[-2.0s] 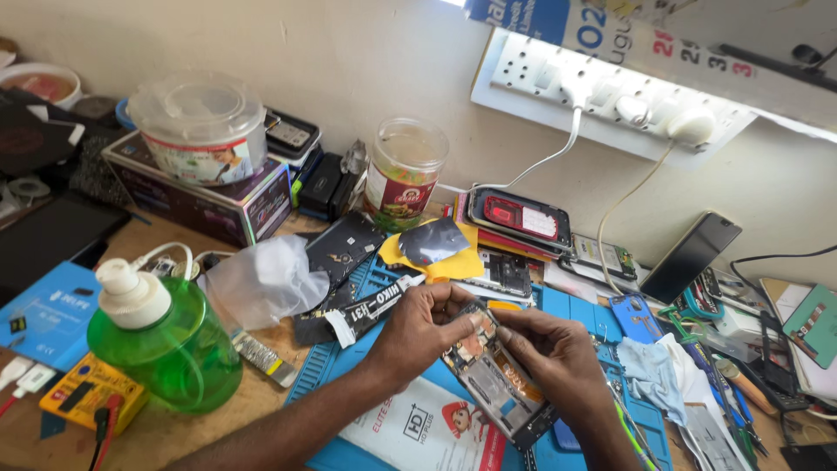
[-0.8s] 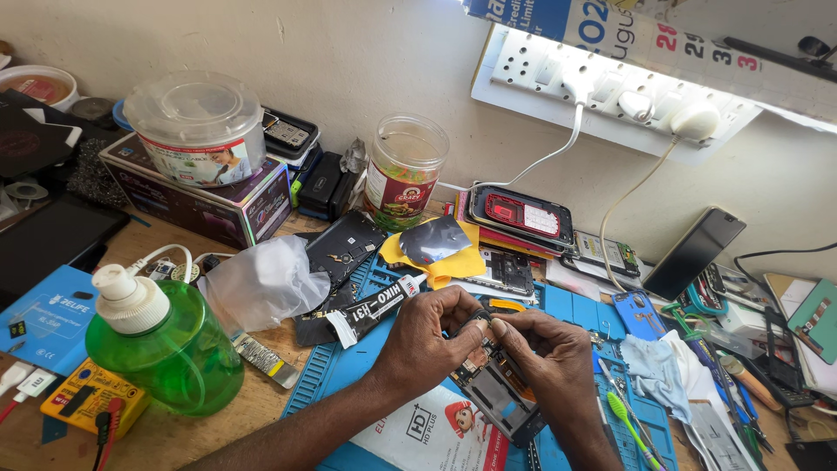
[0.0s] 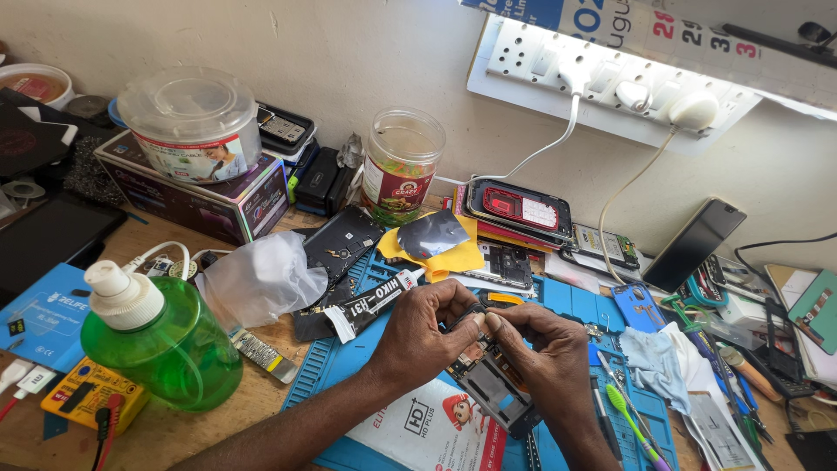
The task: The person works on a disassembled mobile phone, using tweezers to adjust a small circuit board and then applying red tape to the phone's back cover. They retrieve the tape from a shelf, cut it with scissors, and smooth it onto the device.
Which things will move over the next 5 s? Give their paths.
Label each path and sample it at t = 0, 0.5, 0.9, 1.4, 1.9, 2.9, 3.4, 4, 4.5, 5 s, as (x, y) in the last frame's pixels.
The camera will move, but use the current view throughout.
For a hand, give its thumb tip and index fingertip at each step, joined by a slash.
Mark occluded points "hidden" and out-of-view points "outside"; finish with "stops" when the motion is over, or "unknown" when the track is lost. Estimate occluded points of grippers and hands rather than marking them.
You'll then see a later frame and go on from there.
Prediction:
disassembled smartphone frame: (493, 373) (502, 371) (495, 369) (492, 371) (493, 375) (487, 310) (477, 467) (430, 455) (411, 436) (409, 442)
metal tweezers: (532, 453) (532, 453) (532, 453) (532, 453) (532, 453) (532, 453) outside (478, 384) (458, 383) (456, 379)
left hand: (478, 318)/(477, 317) (488, 326)/(488, 316) (481, 325)/(482, 313) (479, 327)/(480, 316) (477, 327)/(479, 318) (439, 275)/(441, 254) (428, 430)/(421, 401) outside/(385, 425) (365, 464)/(374, 415) outside/(373, 393)
right hand: (491, 326)/(488, 316) (504, 321)/(497, 315) (498, 320)/(492, 313) (497, 321)/(490, 316) (492, 326)/(488, 315) (606, 405)/(607, 398) outside/(683, 447) (436, 398)/(432, 380) (421, 399)/(417, 379) (421, 397)/(417, 377)

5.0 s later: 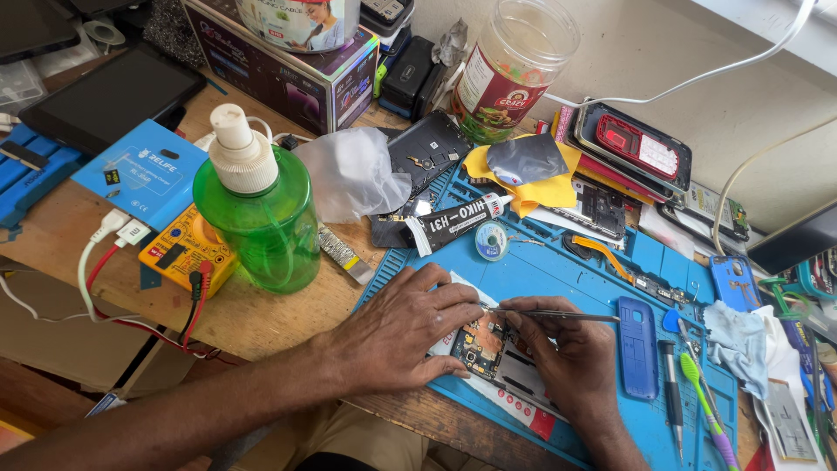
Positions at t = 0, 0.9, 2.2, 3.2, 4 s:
disassembled smartphone frame: (515, 362) (520, 367) (513, 352) (545, 421) (561, 447)
metal tweezers: (555, 314) (557, 314) (556, 299) (714, 464) (654, 467)
left hand: (463, 379)/(482, 310) (465, 385)/(487, 315) (461, 368)/(478, 308) (462, 437)/(500, 402) (471, 435)/(508, 431)
right hand: (518, 323)/(515, 303) (515, 320)/(514, 304) (514, 307)/(512, 296) (669, 465)/(665, 425) outside/(670, 464)

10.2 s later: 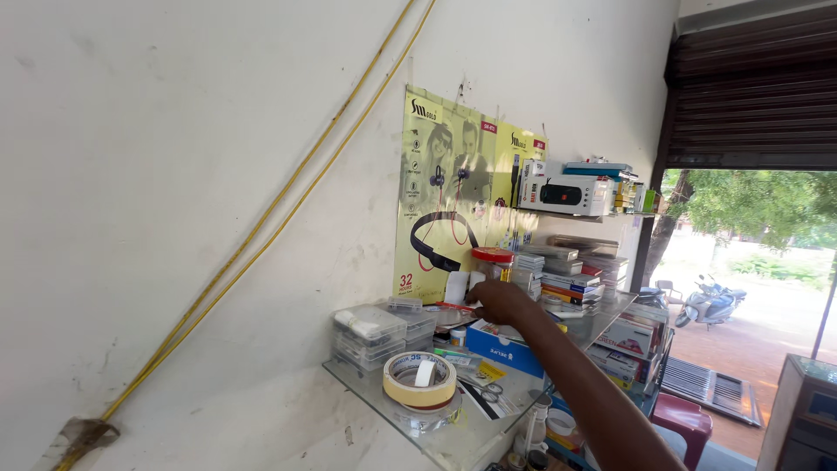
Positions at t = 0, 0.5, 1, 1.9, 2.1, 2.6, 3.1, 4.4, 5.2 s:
red tape roll: (454, 315) (492, 252) outside outside outside outside stops
right hand: (466, 314)/(461, 302) (513, 253)/(508, 248) outside outside outside unknown

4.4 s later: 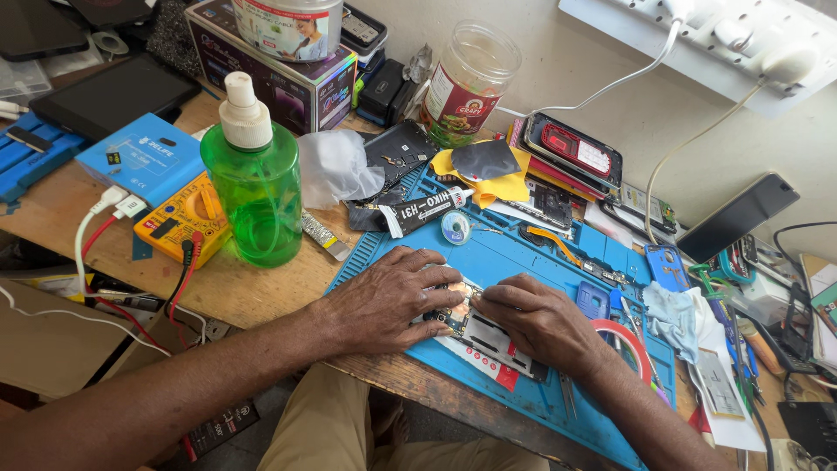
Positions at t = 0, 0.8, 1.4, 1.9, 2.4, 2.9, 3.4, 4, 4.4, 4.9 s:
left hand: (445, 337)/(459, 302) (442, 333)/(456, 302) (430, 324)/(451, 301) (416, 326)/(445, 301) (417, 329)/(448, 303) (423, 331)/(451, 306) stops
right hand: (496, 321)/(474, 301) (502, 318)/(468, 301) (501, 312)/(493, 302) (512, 337)/(507, 335) (491, 314)/(491, 312) (477, 299)/(479, 297) (474, 295)/(478, 296) stops

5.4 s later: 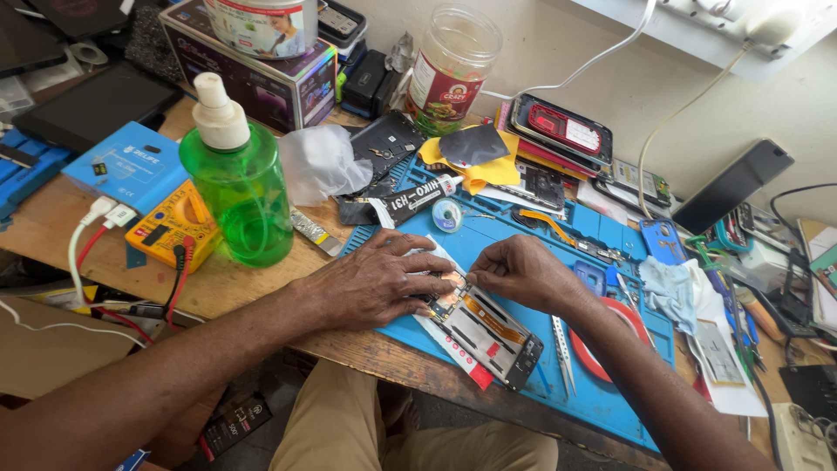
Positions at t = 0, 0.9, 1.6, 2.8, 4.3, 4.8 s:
disassembled smartphone frame: (481, 331) (468, 328) (477, 320) (455, 313) (466, 327) (466, 327)
red tape roll: (608, 339) (608, 339) (608, 339) (608, 339) (439, 453) (433, 447)
left hand: (426, 317)/(453, 288) (409, 313)/(438, 287) (423, 305)/(460, 262) (407, 283)/(411, 258) (411, 435)/(428, 427) (401, 413)/(414, 399)
right hand: (472, 280)/(474, 279) (522, 337)/(522, 330) (511, 350)/(518, 319) (471, 371)/(490, 328) (477, 459)/(463, 458) (485, 465)/(458, 441)

